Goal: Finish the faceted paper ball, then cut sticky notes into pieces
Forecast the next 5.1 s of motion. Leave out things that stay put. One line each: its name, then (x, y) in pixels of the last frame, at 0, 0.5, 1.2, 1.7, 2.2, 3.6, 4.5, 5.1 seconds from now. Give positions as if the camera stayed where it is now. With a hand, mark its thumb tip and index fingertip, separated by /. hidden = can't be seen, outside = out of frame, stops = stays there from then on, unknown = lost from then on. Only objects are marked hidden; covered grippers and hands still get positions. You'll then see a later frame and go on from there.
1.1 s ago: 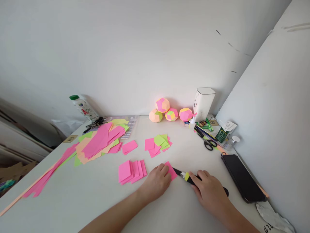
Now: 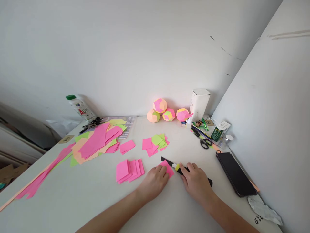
black and yellow utility knife: (179, 169) (184, 174) (184, 175) (185, 174) (196, 180) stops
left hand: (161, 174)/(162, 182) (170, 178)/(167, 174) (156, 160)/(159, 162) (162, 168)/(167, 165) (163, 178)/(170, 171) (165, 184)/(171, 171) stops
right hand: (184, 173)/(179, 164) (191, 180)/(184, 170) (191, 180)/(184, 170) (192, 179)/(186, 170) (205, 182)/(193, 177) (203, 183)/(191, 176) stops

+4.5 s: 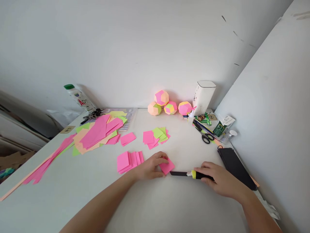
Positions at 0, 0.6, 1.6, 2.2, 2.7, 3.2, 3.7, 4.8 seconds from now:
black and yellow utility knife: (195, 174) (195, 175) (194, 172) (191, 174) (188, 176) (190, 176) (187, 172) (179, 164)
left hand: (165, 176)/(170, 166) (165, 175)/(170, 166) (166, 171)/(170, 166) (165, 170)/(169, 166) (166, 170)/(169, 166) (168, 169)/(165, 173) stops
right hand: (203, 177)/(192, 170) (203, 178)/(192, 171) (202, 176)/(192, 168) (200, 180)/(190, 171) (195, 183)/(187, 173) (199, 182)/(189, 172) (194, 178)/(187, 169) (184, 169)/(179, 160)

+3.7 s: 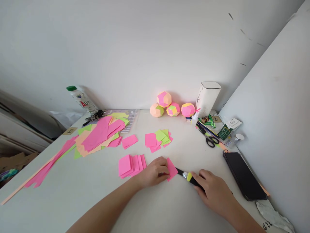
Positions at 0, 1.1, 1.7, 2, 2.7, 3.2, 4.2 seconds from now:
black and yellow utility knife: (190, 177) (183, 168) (185, 168) (187, 171) (190, 176) (198, 174) (195, 183)
folded pink sticky note: (171, 169) (172, 170) (172, 169) (172, 169) (166, 170) (170, 171) (166, 166)
left hand: (172, 174)/(168, 179) (173, 175)/(168, 179) (172, 175)/(168, 178) (171, 176)/(169, 177) (150, 148)/(154, 145) (166, 171)/(173, 172) (164, 165)/(166, 169)
right hand: (199, 184)/(191, 174) (187, 174)/(182, 164) (190, 174)/(185, 164) (194, 178)/(187, 167) (198, 182)/(189, 172) (206, 179)/(196, 170) (204, 188)/(192, 178)

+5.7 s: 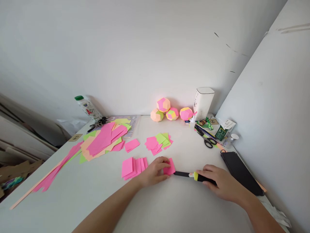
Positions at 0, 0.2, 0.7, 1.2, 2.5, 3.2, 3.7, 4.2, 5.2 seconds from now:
black and yellow utility knife: (197, 176) (198, 181) (196, 179) (198, 178) (196, 176) (193, 174) (190, 172) (186, 168) (199, 170)
left hand: (168, 176)/(172, 169) (168, 174)/(171, 171) (169, 171)/(170, 175) (169, 171)/(169, 177) (169, 172)/(169, 176) (168, 172)/(169, 177) (169, 172)/(168, 177) (169, 172)/(169, 177) (169, 171)/(169, 173)
right hand: (206, 181)/(195, 173) (206, 185)/(194, 177) (205, 183)/(194, 175) (206, 183)/(195, 175) (204, 182)/(194, 174) (201, 178)/(192, 171) (197, 175)/(190, 168) (193, 172)/(187, 165) (208, 171)/(197, 167)

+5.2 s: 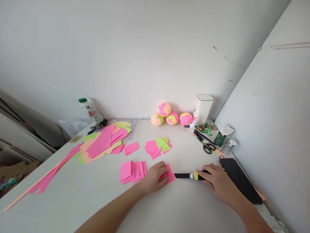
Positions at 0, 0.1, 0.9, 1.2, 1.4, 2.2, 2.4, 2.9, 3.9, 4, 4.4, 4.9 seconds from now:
black and yellow utility knife: (197, 175) (197, 177) (192, 176) (191, 177) (191, 176) (191, 176) (191, 176) (193, 174) (194, 170) (194, 171) (193, 174) (193, 183)
folded pink sticky note: (169, 174) (169, 174) (151, 148) stops
folded pink sticky note: (126, 170) (126, 170) (126, 170) (126, 170) (124, 175) (144, 176) (166, 188) (172, 191) (162, 178) (163, 179) (166, 172) (166, 173)
left hand: (168, 176)/(168, 178) (168, 178)/(168, 178) (155, 158)/(158, 156) (149, 155)/(151, 151) (136, 170)/(139, 156) (145, 163)/(144, 155) (151, 169)/(153, 161) (172, 211)/(173, 196) (158, 171)/(165, 171) (156, 182)/(167, 177) (165, 173)/(165, 173) (164, 176)/(169, 172)
right hand: (206, 177)/(195, 173) (207, 179)/(195, 175) (200, 179)/(191, 173) (200, 179)/(191, 173) (199, 179)/(190, 173) (200, 179)/(190, 173) (199, 179)/(190, 173) (201, 177)/(193, 171) (201, 175)/(195, 167) (201, 175)/(194, 168) (201, 177)/(193, 171) (202, 185)/(191, 180)

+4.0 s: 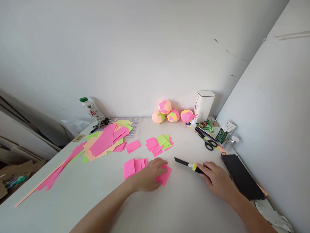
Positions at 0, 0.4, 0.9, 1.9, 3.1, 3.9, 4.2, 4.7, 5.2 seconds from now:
black and yellow utility knife: (196, 168) (195, 170) (195, 179) (196, 176) (195, 176) (195, 179) (194, 178) (191, 177) (189, 174)
folded pink sticky note: (165, 175) (168, 169) (168, 170) (168, 169) (170, 167) stops
left hand: (158, 179)/(169, 174) (167, 170)/(167, 169) (166, 172)/(171, 169) (167, 178)/(169, 172) (169, 171)/(167, 172) stops
right hand: (202, 171)/(196, 165) (203, 174)/(194, 167) (204, 181)/(193, 177) (204, 178)/(195, 174) (203, 181)/(194, 175) (203, 184)/(194, 178) (202, 183)/(193, 176) (199, 181)/(192, 175) (196, 178)/(189, 172)

